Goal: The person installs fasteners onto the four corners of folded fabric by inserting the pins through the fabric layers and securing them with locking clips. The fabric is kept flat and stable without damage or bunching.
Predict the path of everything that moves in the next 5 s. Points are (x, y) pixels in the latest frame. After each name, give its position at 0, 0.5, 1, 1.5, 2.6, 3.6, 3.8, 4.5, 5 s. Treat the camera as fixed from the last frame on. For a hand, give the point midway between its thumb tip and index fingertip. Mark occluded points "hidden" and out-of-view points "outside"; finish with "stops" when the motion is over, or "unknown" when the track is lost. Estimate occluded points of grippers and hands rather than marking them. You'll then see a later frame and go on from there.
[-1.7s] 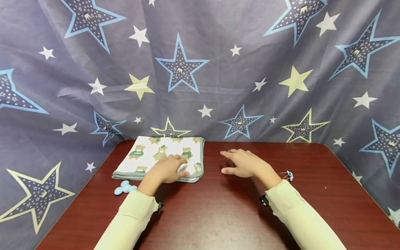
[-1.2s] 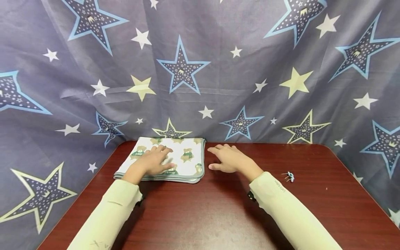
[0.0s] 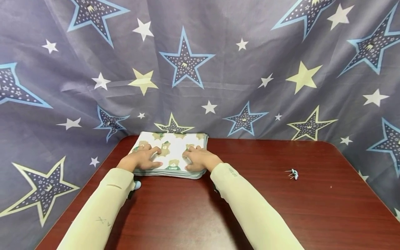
folded bear-print cloth: (169, 154) (169, 155) (168, 155) (175, 155) (190, 157) (206, 158) (209, 159) (217, 160) (221, 160)
left hand: (157, 158) (158, 159) (160, 160) (166, 160) (183, 162) (199, 162) (202, 163) (210, 163) (214, 164)
right hand: (179, 161) (179, 162) (181, 163) (187, 163) (205, 166) (222, 167) (226, 168) (234, 168) (239, 169)

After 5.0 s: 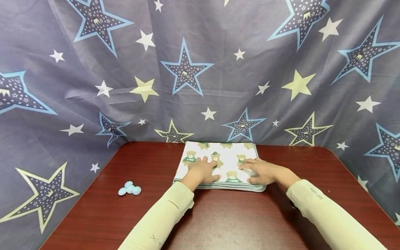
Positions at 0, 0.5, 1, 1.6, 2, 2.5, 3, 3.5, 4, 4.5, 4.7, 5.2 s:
fastener pin with blue head: hidden hidden hidden hidden hidden hidden (291, 176) (286, 176) (285, 176) (281, 175) (279, 172) (272, 168)
left hand: (214, 169) (218, 169) (219, 169) (231, 178) (231, 182) (233, 182) (232, 177) (233, 180) (234, 177) (234, 174) (234, 172) (231, 167)
right hand: (238, 173) (242, 174) (246, 173) (268, 168) (284, 175) (283, 176) (281, 178) (279, 177) (278, 177) (275, 174) (273, 172) (266, 167)

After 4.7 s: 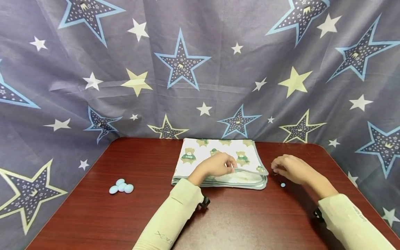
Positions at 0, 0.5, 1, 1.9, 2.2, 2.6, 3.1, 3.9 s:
fastener pin with blue head: (274, 169) (268, 165) (264, 164) hidden hidden hidden hidden hidden
left hand: (229, 169) (227, 164) (226, 160) (226, 158) (226, 158) (226, 163) (228, 169) (228, 170)
right hand: (268, 170) (262, 164) (258, 164) (253, 172) (253, 169) (253, 165) (249, 159) (249, 158)

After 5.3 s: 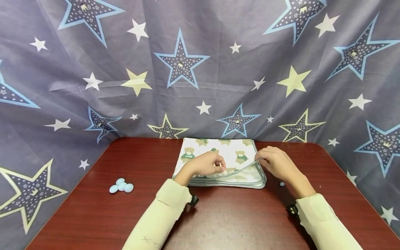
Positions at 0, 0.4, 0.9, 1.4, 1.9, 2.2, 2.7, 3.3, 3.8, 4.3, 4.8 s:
light blue oval locking clip: (129, 187) (129, 187) (129, 187) (129, 187) (132, 184) (134, 181) (136, 179) (150, 167) (174, 159) (197, 155) (219, 151)
left hand: (218, 169) (190, 170) (152, 175) (131, 184) (132, 182) (133, 182) (135, 182) (149, 168) (173, 160) (196, 155) (216, 151)

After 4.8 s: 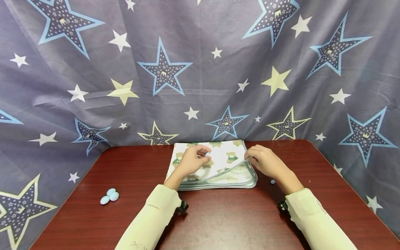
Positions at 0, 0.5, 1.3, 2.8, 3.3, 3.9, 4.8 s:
light blue oval locking clip: (208, 154) (224, 151) (236, 151) (239, 155) (241, 154) hidden hidden
left hand: (206, 154) (221, 150) (233, 150) (236, 154) (235, 154) (235, 162) (215, 147)
right hand: (241, 158) (241, 159) (240, 160) (239, 158) (241, 157) (240, 159) (249, 153)

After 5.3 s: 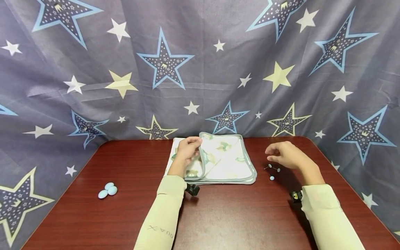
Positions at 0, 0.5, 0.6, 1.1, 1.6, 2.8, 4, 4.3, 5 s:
fastener pin with blue head: (279, 170) (279, 170) (279, 170) (277, 169) (277, 170) (268, 154) (252, 160) (247, 160) hidden
left hand: (197, 140) (191, 144) (191, 145) (189, 148) (195, 145) (224, 170) (229, 167) (227, 164) (222, 155)
right hand: (261, 156) (265, 162) (265, 163) (271, 169) (273, 171) (260, 155) (247, 161) (241, 163) (237, 161)

